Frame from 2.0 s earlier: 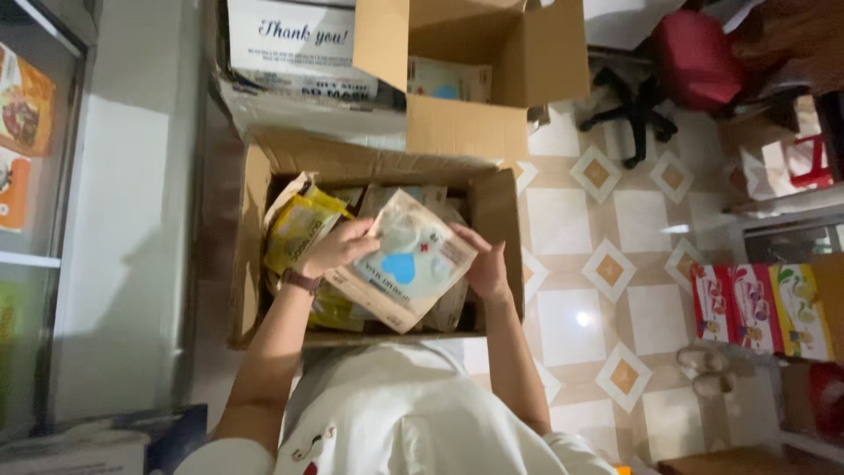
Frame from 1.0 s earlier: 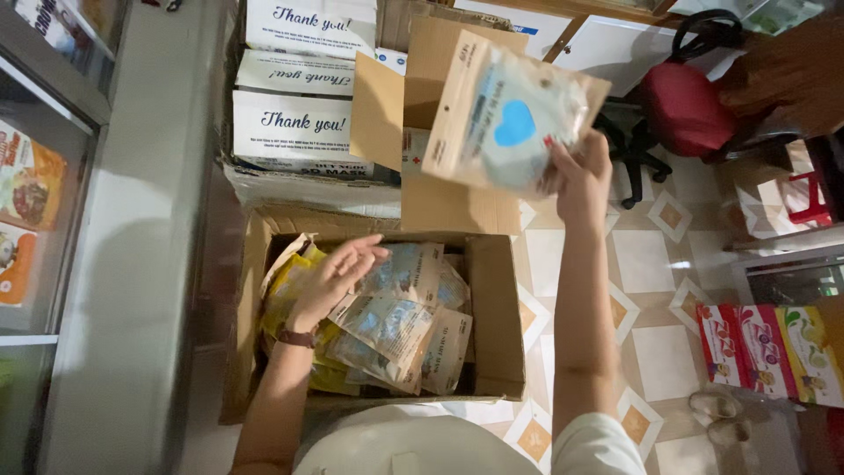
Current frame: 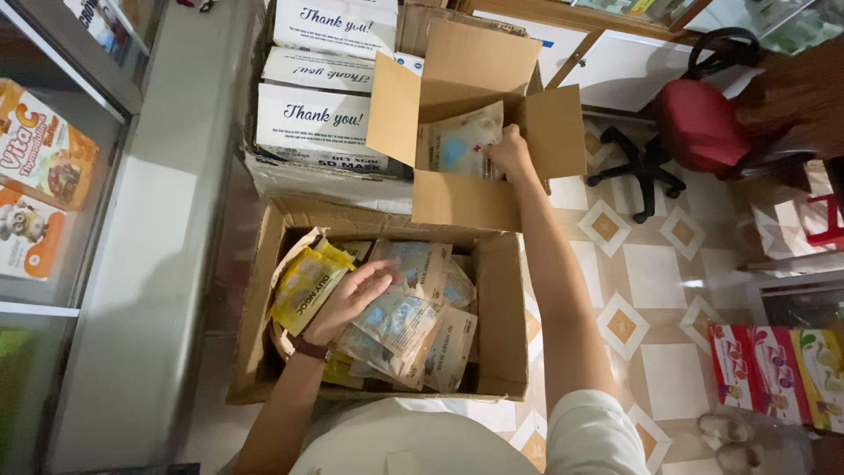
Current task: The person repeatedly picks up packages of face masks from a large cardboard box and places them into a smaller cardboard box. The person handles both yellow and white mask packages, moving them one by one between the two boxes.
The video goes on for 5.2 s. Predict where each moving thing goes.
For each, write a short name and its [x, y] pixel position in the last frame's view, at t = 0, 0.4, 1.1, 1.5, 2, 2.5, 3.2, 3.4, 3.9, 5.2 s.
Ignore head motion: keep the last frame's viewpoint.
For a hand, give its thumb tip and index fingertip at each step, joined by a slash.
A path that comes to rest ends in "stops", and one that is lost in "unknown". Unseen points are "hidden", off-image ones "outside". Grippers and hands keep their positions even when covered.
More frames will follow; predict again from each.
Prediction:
beige mask pack with blue heart: [462, 142] [457, 159] [451, 198] [451, 198] [451, 198] [451, 198] [451, 198] [451, 198] hidden hidden
beige mask pack with blue heart: [413, 267] [413, 267] [413, 267] [408, 284] [428, 303] [431, 333] [527, 142] [498, 128] [461, 134] [455, 170]
left hand: [386, 282]/[396, 264] [380, 284]/[388, 266] [397, 307]/[402, 273] [388, 289]/[395, 282] [395, 277]/[394, 273] [410, 296]/[414, 291] [398, 282]/[405, 269] [401, 280]/[407, 269] [402, 283]/[408, 271] [400, 296]/[404, 273]
right hand: [484, 150]/[505, 132] [496, 144]/[502, 132] [488, 302]/[485, 295] [484, 298]/[481, 294] [484, 295]/[486, 286] [459, 326]/[458, 320] [559, 167]/[563, 144] [531, 142]/[535, 119] [491, 141]/[493, 125] [500, 289]/[493, 287]

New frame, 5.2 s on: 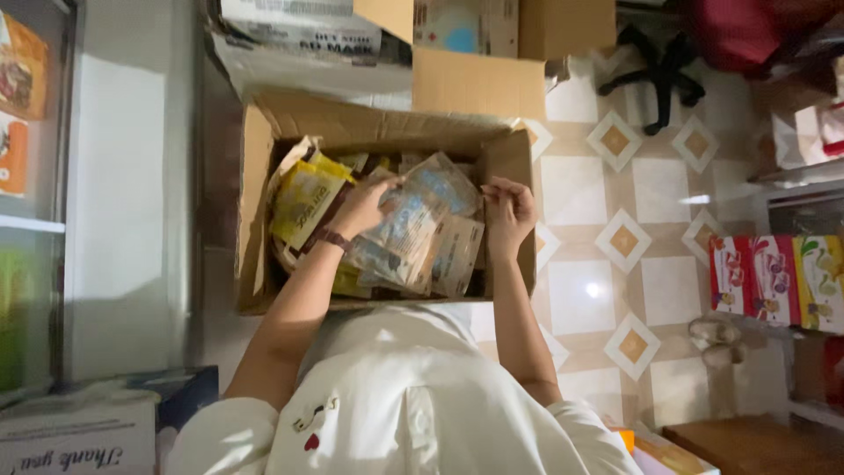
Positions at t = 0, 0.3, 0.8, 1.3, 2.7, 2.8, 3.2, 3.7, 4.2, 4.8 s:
beige mask pack with blue heart: [400, 220] [386, 218] [388, 213] [415, 186] outside outside outside [465, 14] [460, 16] hidden
left hand: [400, 200]/[404, 175] [383, 272]/[399, 213] [401, 247]/[402, 228] [383, 167]/[391, 169] [379, 162]/[388, 157] [382, 163]/[390, 159] [384, 161]/[391, 159] [385, 165]/[392, 163] [386, 178]/[389, 174] [401, 244]/[407, 205]
right hand: [506, 186]/[498, 183] [495, 202]/[487, 201] [486, 201]/[476, 201] [483, 196]/[474, 193] [594, 2]/[595, 10] outside outside [505, 17]/[509, 3] [507, 8]/outside [457, 194]/[455, 187]

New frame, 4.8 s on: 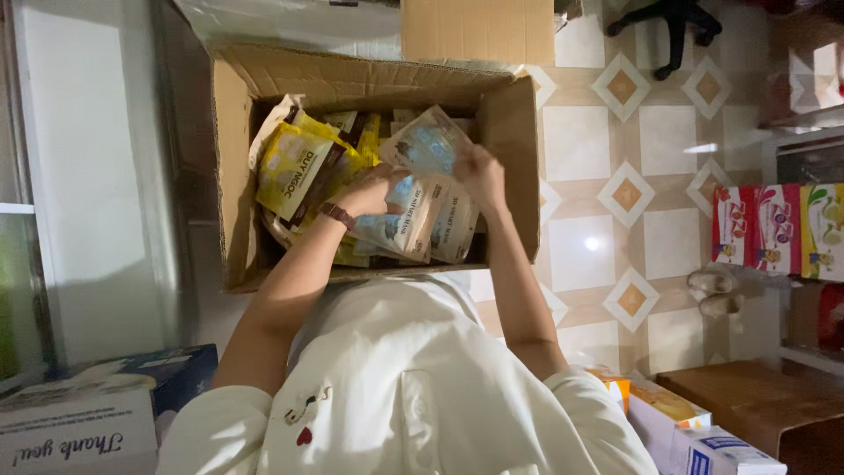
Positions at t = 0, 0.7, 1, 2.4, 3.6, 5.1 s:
beige mask pack with blue heart: [400, 215] [401, 209] [432, 183] [490, 85] outside hidden
left hand: [402, 213]/[407, 171] [404, 215]/[400, 173] [415, 231]/[429, 156] [369, 119]/[385, 100] [382, 114]/[396, 117] [397, 180]/[392, 159]
right hand: [462, 158]/[459, 150] [436, 180]/[433, 174] [475, 145]/[468, 140] [553, 83]/[558, 85] outside [421, 200]/[425, 202]

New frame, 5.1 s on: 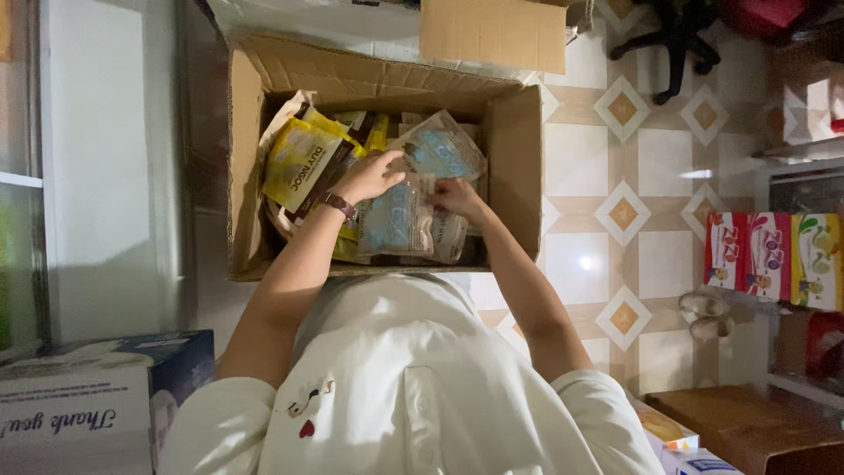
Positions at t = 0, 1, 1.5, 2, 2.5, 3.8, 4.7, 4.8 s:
beige mask pack with blue heart: [396, 218] [424, 158] [429, 193] [489, 101] outside outside hidden hidden
beige mask pack with blue heart: [450, 235] [450, 235] [450, 235] [450, 235] [450, 235] [450, 235] [450, 235] [424, 216]
left hand: [404, 176]/[400, 155] [375, 142]/[378, 153] [395, 170]/[401, 170] [356, 99]/[390, 86] [351, 91]/[383, 77] [365, 95]/[387, 85] [406, 150]/[414, 146] [409, 154]/[416, 148]
right hand: [427, 197]/[430, 200] [442, 173]/[456, 140] [452, 174]/[457, 130] [526, 64]/[539, 60] outside outside [461, 175]/[469, 167] [452, 188]/[463, 175]

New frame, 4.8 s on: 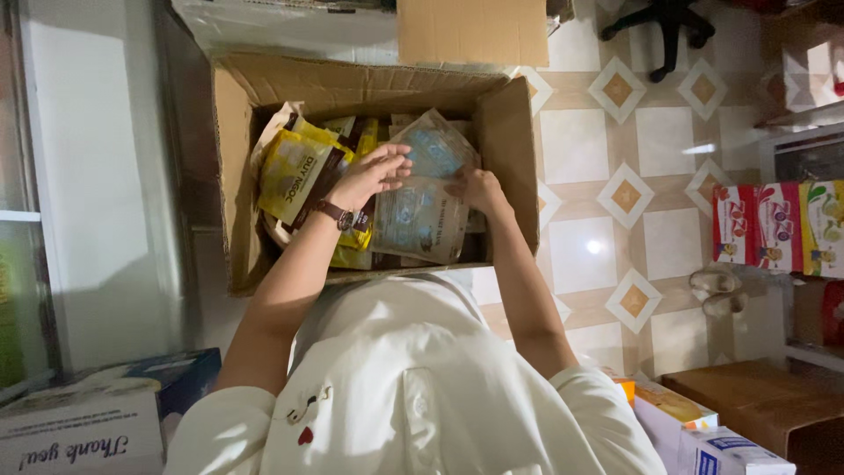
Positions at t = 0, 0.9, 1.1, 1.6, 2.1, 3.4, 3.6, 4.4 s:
beige mask pack with blue heart: [421, 219] [453, 177] [450, 160] [441, 165] outside outside outside outside
left hand: [400, 159]/[407, 153] [425, 178]/[428, 173] [418, 165]/[413, 171] [420, 179]/[426, 158] [378, 115]/[394, 110] [374, 110]/[381, 107] [374, 116]/[380, 113] [389, 138]/[393, 131]
right hand: [447, 189]/[457, 176] [521, 140]/[498, 151] [535, 134]/[521, 133] [462, 176]/[468, 158] outside outside outside [451, 189]/[420, 153]

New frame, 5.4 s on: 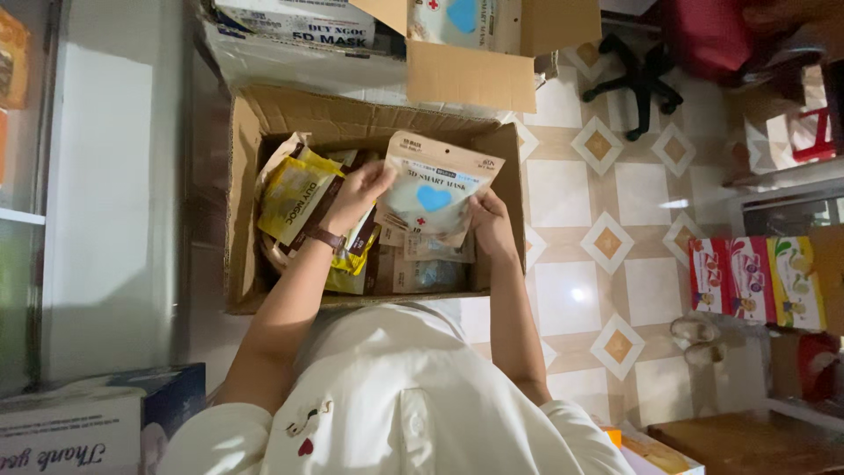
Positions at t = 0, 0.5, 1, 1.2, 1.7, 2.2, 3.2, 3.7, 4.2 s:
beige mask pack with blue heart: [438, 190] [439, 196] [439, 185] [422, 162] [434, 162] [559, 33] [485, 11] [481, 14] [481, 25]
left hand: [391, 175]/[398, 173] [404, 194]/[406, 192] [406, 203]/[409, 190] [398, 194]/[404, 173] [412, 201]/[418, 186] [413, 202]/[428, 181] [413, 182]/[423, 173] [409, 179]/[418, 172] [409, 190]/[415, 183]
right hand: [471, 199]/[462, 196] [473, 195]/[464, 194] [484, 193]/[473, 181] [477, 219]/[466, 187] [456, 206]/[451, 201] [601, 73]/[599, 68] [536, 6]/outside [465, 41]/[474, 14] [503, 149]/[490, 150]

